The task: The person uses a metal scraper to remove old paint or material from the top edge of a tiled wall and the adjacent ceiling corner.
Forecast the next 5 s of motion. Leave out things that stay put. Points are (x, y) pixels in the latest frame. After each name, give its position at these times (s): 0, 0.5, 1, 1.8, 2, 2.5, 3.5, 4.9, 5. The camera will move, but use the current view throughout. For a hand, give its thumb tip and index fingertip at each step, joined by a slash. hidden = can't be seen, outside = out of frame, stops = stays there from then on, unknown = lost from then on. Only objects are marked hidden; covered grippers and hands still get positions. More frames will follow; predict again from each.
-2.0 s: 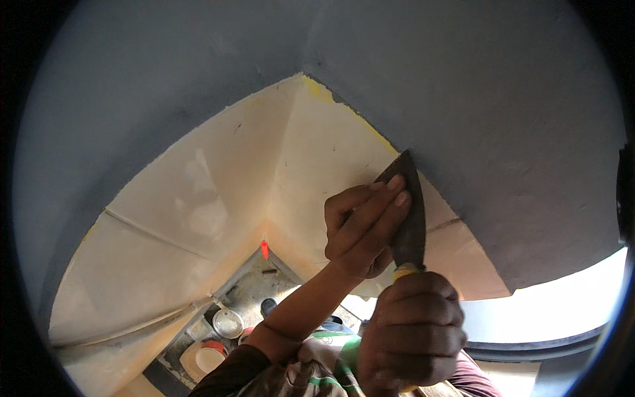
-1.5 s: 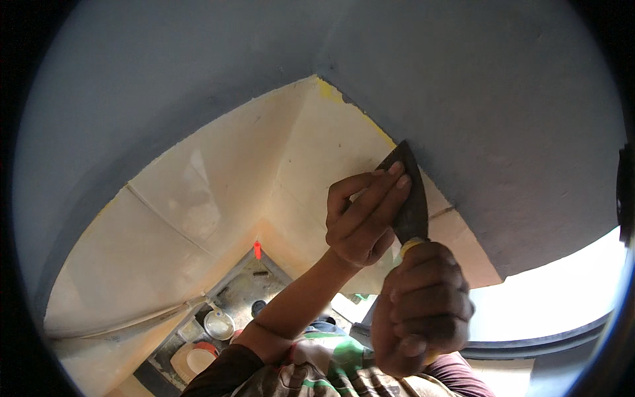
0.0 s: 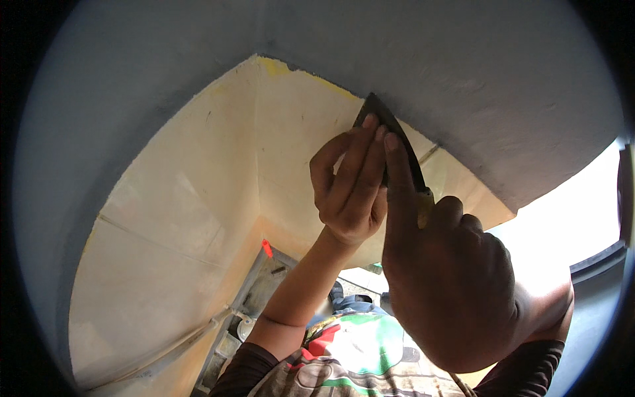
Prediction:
metal scraper with yellow handle: (414, 171) (413, 166) (409, 139) (411, 119) (411, 116) (404, 121) (395, 107) (373, 89) (381, 88)
left hand: (397, 163)/(389, 133) (389, 152)/(381, 125) (402, 132)/(389, 100) (397, 122)/(382, 91) (396, 119)/(385, 88) (380, 122)/(376, 90) (372, 114)/(367, 78) (357, 106)/(350, 68) (356, 106)/(348, 67)
right hand: (444, 246)/(425, 165) (417, 236)/(404, 149) (431, 207)/(422, 137) (428, 202)/(430, 171) (429, 201)/(431, 169) (417, 190)/(420, 159) (405, 191)/(401, 134) (394, 157)/(389, 89) (396, 155)/(389, 85)

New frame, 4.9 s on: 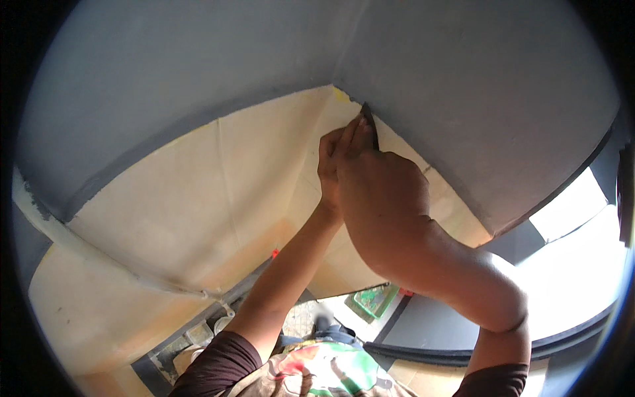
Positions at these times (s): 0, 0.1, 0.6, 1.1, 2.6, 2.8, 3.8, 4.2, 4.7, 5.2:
metal scraper with yellow handle: (375, 139) (380, 139) (367, 138) (366, 141) (356, 128) (355, 126) (350, 124) (351, 126) (349, 123) (348, 134)
left hand: (368, 151)/(367, 124) (368, 151)/(367, 123) (361, 148)/(358, 122) (357, 147)/(353, 120) (351, 143)/(346, 116) (354, 142)/(346, 114) (344, 137)/(337, 108) (347, 143)/(340, 113) (347, 142)/(336, 111) (342, 156)/(337, 122)
right hand: (372, 179)/(376, 137) (374, 178)/(377, 135) (361, 181)/(363, 137) (356, 181)/(358, 132) (351, 179)/(351, 161) (350, 174)/(349, 154) (340, 171)/(341, 143) (334, 166)/(333, 144) (337, 159)/(336, 138) (346, 176)/(349, 132)

